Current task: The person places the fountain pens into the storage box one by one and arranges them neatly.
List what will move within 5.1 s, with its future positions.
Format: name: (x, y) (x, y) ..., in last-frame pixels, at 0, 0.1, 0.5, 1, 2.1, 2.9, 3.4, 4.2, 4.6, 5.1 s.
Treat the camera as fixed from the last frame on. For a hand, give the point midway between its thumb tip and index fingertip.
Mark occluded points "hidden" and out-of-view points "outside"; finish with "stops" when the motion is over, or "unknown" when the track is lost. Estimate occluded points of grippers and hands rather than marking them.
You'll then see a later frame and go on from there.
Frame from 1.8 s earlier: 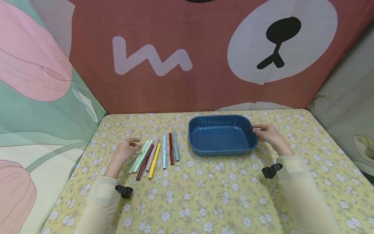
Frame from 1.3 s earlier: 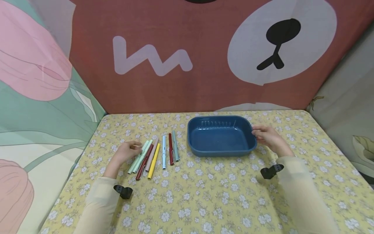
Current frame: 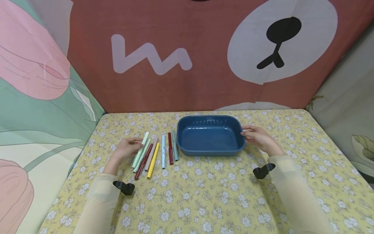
blue plastic storage box: (211, 135) (210, 135) (207, 136) (204, 136) (201, 136) stops
pale green fountain pen: (140, 150) (142, 148) (151, 141) (169, 135) (193, 130) (206, 133) (214, 134) (216, 135) (216, 136) (219, 138)
left hand: (145, 142) (146, 140) (154, 133) (171, 127) (195, 123) (206, 127) (214, 130) (218, 134) (218, 135) (220, 137)
right hand: (243, 130) (242, 130) (238, 129) (235, 130) (232, 130) stops

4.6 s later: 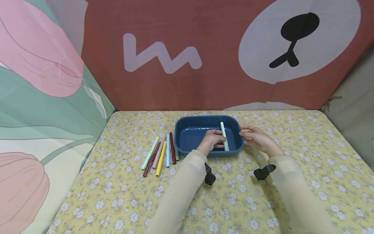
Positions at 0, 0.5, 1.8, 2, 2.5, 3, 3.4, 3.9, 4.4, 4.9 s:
left hand: (227, 136) (229, 138) (228, 141) (228, 142) (226, 143) (223, 139) (211, 131) (186, 126) (161, 128) (152, 136)

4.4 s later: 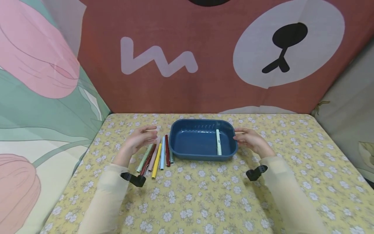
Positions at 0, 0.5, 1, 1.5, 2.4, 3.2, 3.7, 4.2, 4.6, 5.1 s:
pale green fountain pen: (145, 157) (145, 157) (145, 157) (145, 157) (146, 156) (144, 147) (151, 138) (163, 135) (177, 131) (190, 130)
left hand: (157, 130) (148, 138) (145, 147) (147, 151) (148, 152) (146, 144) (150, 134) (163, 131) (178, 127) (193, 126)

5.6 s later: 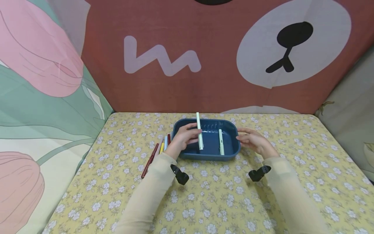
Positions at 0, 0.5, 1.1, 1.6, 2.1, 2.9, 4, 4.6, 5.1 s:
pale green fountain pen: (199, 131) (207, 135) (213, 138) (215, 139) (217, 140) stops
left hand: (201, 126) (209, 131) (216, 135) (218, 138) (220, 140) (221, 143) (220, 140) (220, 136) (219, 127)

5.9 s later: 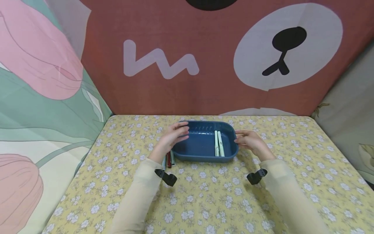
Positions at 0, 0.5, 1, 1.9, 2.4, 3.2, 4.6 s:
dark red fountain pen: (149, 163) (149, 163) (149, 163) (149, 163) (149, 162) (149, 163) (151, 151)
left hand: (189, 125) (167, 134) (155, 140) (153, 152) (154, 155) (154, 157) (154, 143)

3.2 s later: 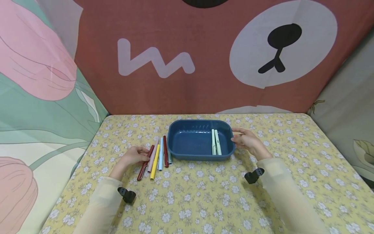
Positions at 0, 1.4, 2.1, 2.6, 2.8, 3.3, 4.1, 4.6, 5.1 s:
dark red fountain pen: (146, 162) (148, 151) (155, 144) (165, 139) (170, 138) (178, 135) (193, 132) (200, 135) (204, 137)
left hand: (151, 157) (151, 143) (157, 136) (166, 132) (171, 131) (179, 127) (194, 125) (200, 127) (204, 131)

